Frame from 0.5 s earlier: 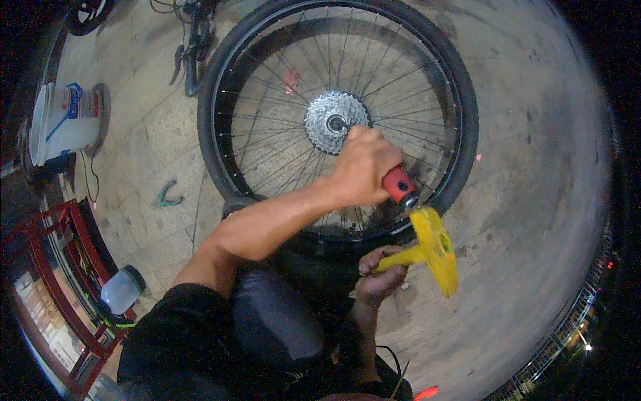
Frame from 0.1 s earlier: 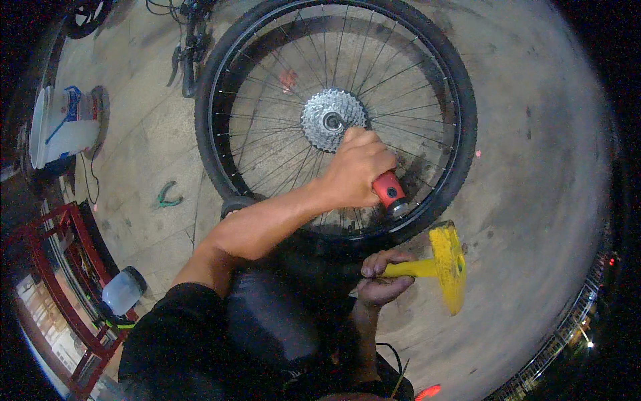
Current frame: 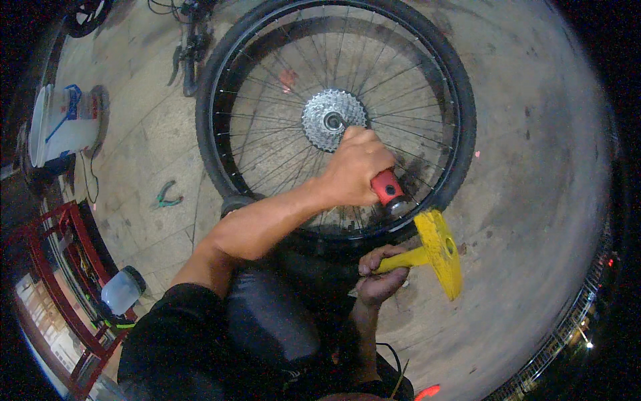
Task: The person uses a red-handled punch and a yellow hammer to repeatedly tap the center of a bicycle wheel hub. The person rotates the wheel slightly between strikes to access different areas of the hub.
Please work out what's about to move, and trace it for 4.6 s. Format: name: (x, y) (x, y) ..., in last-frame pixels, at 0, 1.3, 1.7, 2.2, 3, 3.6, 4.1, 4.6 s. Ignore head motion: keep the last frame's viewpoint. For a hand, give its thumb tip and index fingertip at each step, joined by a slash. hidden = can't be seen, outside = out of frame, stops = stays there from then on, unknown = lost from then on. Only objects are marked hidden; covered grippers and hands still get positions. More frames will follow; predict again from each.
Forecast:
red-handled punch: (384, 182) (388, 185) (392, 183) (395, 177) (401, 170) (398, 170) (402, 162) (405, 161)
yellow hammer: (423, 256) (419, 272) (423, 268) (419, 245) (429, 239) (438, 245) (436, 228) (450, 230)
left hand: (384, 191)/(384, 168) (389, 192)/(389, 169) (388, 186)/(392, 170) (392, 184)/(392, 169) (396, 175)/(397, 158) (395, 174)/(398, 154) (399, 165)/(400, 150) (398, 167)/(400, 149)
right hand: (409, 270)/(385, 253) (400, 274)/(382, 254) (405, 265)/(383, 251) (411, 260)/(388, 247) (423, 253)/(397, 246) (430, 255)/(401, 241) (437, 252)/(408, 239) (443, 246)/(414, 236)

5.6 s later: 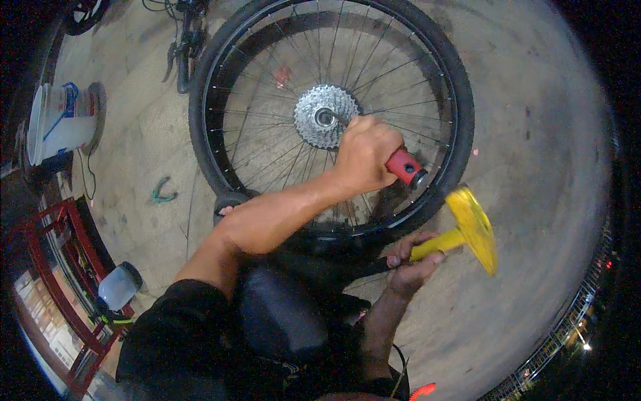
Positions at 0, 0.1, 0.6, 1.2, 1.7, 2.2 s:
yellow hammer: (451, 240) (455, 243) (437, 230) (439, 225) (443, 220) (463, 232)
right hand: (444, 253)/(415, 238) (447, 256)/(419, 240) (433, 251)/(406, 236) (441, 248)/(413, 234) (444, 236)/(420, 228) (460, 247)/(435, 231)

